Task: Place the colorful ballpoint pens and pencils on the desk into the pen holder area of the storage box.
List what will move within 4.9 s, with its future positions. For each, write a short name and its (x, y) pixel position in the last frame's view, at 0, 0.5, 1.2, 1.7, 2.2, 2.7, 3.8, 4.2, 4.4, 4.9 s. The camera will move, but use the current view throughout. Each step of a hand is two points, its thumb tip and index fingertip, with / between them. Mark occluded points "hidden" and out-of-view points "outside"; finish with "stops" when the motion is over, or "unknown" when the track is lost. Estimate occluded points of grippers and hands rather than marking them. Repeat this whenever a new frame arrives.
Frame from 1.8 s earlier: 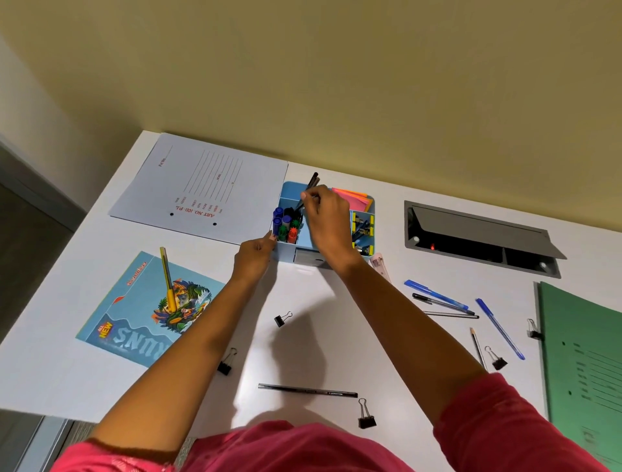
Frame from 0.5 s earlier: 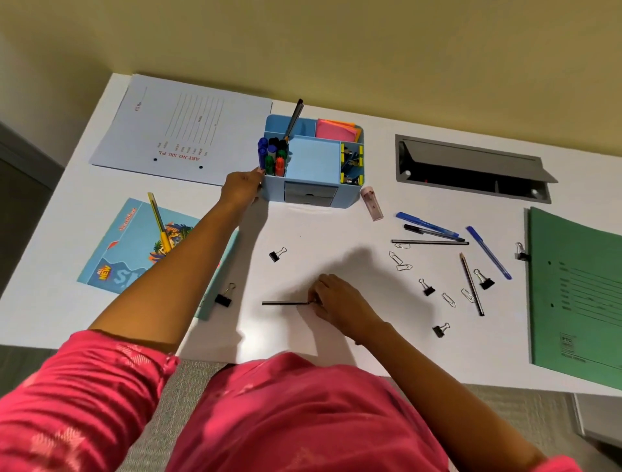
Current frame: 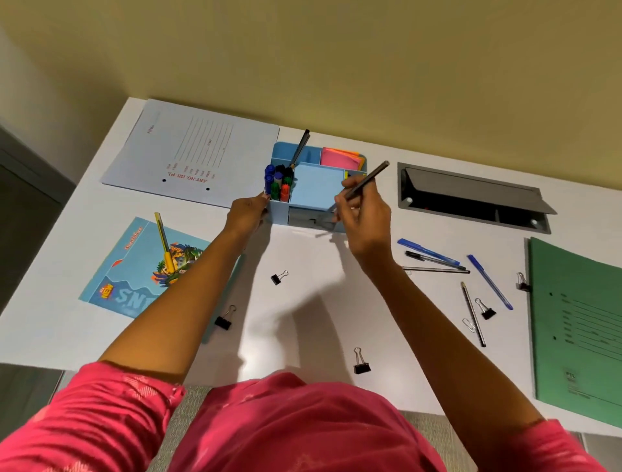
black striped pencil: (360, 186) (308, 146) (300, 150) (300, 150) (300, 150) (300, 150) hidden hidden hidden hidden
black striped pencil: (473, 314) (473, 314) (473, 314) (473, 314) (473, 318) (417, 224) (299, 151) stops
black striped pencil: (433, 270) (433, 270) (433, 270) (433, 270) (433, 270) (433, 270) (433, 270) (427, 268) (432, 279) (380, 188)
left hand: (268, 192)/(271, 203) (265, 193)/(270, 216) (265, 193)/(266, 218) (266, 194)/(272, 215) (265, 195)/(272, 209) (264, 194)/(271, 212) (264, 194)/(269, 215) (266, 194)/(269, 216) (265, 194)/(269, 213) (265, 195)/(272, 208)
right hand: (342, 195)/(345, 187) (309, 146)/(304, 149) (342, 171)/(341, 163) (414, 271)/(414, 263) (462, 312)/(470, 307) (409, 222)/(413, 216) (364, 191)/(362, 183) (424, 280)/(423, 262) (418, 289)/(419, 277) (376, 204)/(372, 190)

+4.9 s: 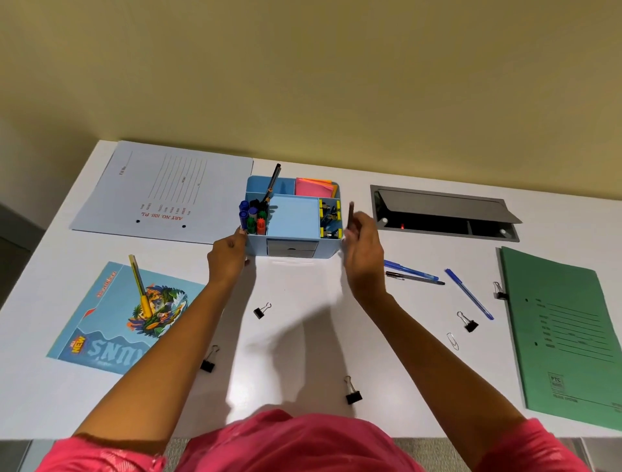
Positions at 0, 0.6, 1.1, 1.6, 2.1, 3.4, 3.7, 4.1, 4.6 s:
black striped pencil: (350, 218) (279, 172) (266, 179) hidden hidden hidden hidden hidden hidden
small clear tube with pink cap: (352, 248) (352, 248) (352, 248) (352, 248) (352, 248) (353, 250) (366, 225) (295, 162) (251, 182)
right hand: (350, 231)/(345, 217) (290, 165)/(293, 164) (285, 177)/(281, 159) (235, 186)/(248, 163) (271, 186)/(266, 186) (352, 256)/(358, 248) (356, 235)/(383, 215) (290, 173)/(295, 143) (270, 191)/(245, 166)

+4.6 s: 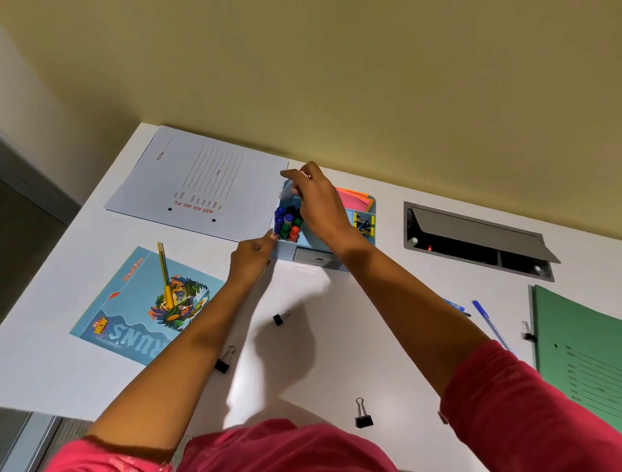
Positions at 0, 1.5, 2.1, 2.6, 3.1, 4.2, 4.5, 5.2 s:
small clear tube with pink cap: (290, 188) (295, 205) stops
yellow pen: (165, 276) (167, 274) (295, 235) (347, 180) (363, 181) (338, 182) (332, 182) (332, 182)
left hand: (274, 229)/(275, 252) (177, 296)/(152, 301) (268, 271)/(270, 269) (292, 180)/(283, 191) (293, 204)/(265, 206) (257, 264)/(265, 261) (272, 279)/(281, 276) (317, 301)/(326, 302)
right hand: (307, 199)/(287, 171) (311, 322)/(296, 315) (282, 268)/(282, 260) (357, 196)/(360, 176) (377, 199)/(379, 179) (347, 210)/(330, 193) (365, 225)/(356, 209) (466, 339)/(481, 319)

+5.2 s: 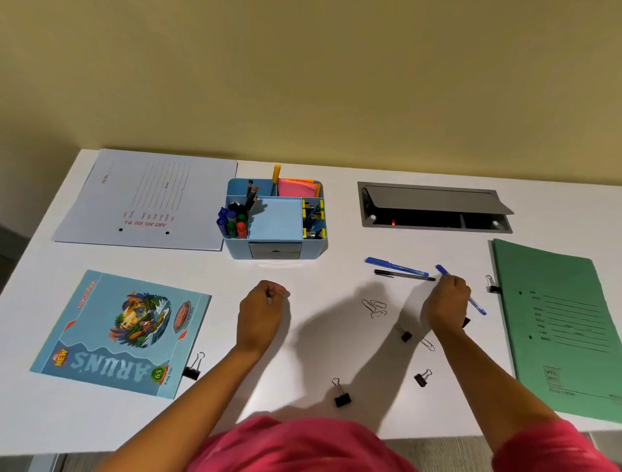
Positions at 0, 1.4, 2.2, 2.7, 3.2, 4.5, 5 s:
blue ballpoint pen: (461, 290) (276, 171) (274, 182) stops
blue ballpoint pen: (397, 267) (397, 267) (397, 267) (371, 232) (281, 155) (228, 188) (228, 188)
black ballpoint pen: (404, 275) (404, 275) (404, 275) (404, 275) (404, 275) (395, 278) (374, 253)
left hand: (275, 292)/(284, 291) (218, 232)/(222, 229) stops
right hand: (433, 302)/(445, 281) (284, 162)/(279, 163) (385, 253)/(379, 240) (372, 245)/(376, 235) (287, 158)/(291, 150) (378, 274)/(380, 258) (372, 255)/(375, 251)

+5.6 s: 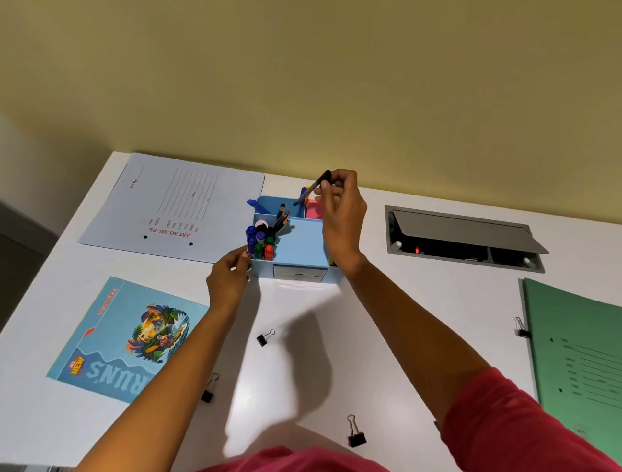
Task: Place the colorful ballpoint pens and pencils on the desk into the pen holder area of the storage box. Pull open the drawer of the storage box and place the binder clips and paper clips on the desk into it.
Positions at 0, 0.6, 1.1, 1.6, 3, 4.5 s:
blue ballpoint pen: (259, 206) (265, 201) (298, 203) (302, 208) stops
black ballpoint pen: (314, 187) (306, 204) (308, 214) stops
clear plastic drawer: (299, 273) (299, 273) (299, 273) (299, 273) (302, 290) (289, 295)
black binder clip: (264, 339) (264, 339) (264, 339) (264, 339) (264, 339) (297, 291)
left hand: (244, 251)/(246, 247) (251, 210)/(253, 195) (273, 206)/(299, 189) (252, 204)/(265, 192) (254, 270)/(260, 274) (276, 289)/(280, 293)
right hand: (327, 180)/(330, 179) (318, 200)/(318, 195) (340, 220)/(333, 216) (365, 259)/(360, 254) (295, 314)/(292, 303) (301, 298)/(296, 286)

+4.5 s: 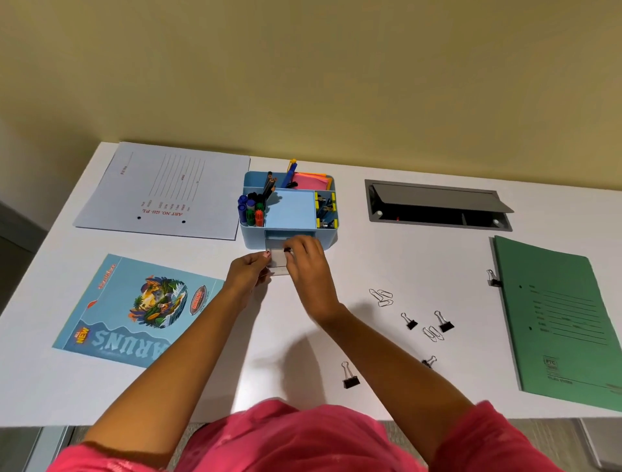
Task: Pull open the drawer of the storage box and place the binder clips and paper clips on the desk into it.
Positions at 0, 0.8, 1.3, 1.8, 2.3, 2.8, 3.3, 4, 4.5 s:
clear plastic drawer: (280, 257) (294, 259) (295, 260) (295, 260) (289, 259) (295, 262) (294, 260) (286, 257) (293, 257)
black binder clip: (444, 324) (444, 324) (443, 324) (380, 279) (281, 254) stops
black binder clip: (350, 380) (350, 380) (350, 380) (350, 380) (350, 380) (350, 380) (346, 362) (300, 256) (290, 260)
right hand: (291, 255)/(286, 245) (425, 319)/(424, 301) (444, 334)/(441, 326) (381, 285)/(375, 276) (310, 253)/(306, 242) (348, 358)/(353, 349) (345, 367)/(347, 352) (296, 257)/(294, 240) (354, 251)/(346, 241)

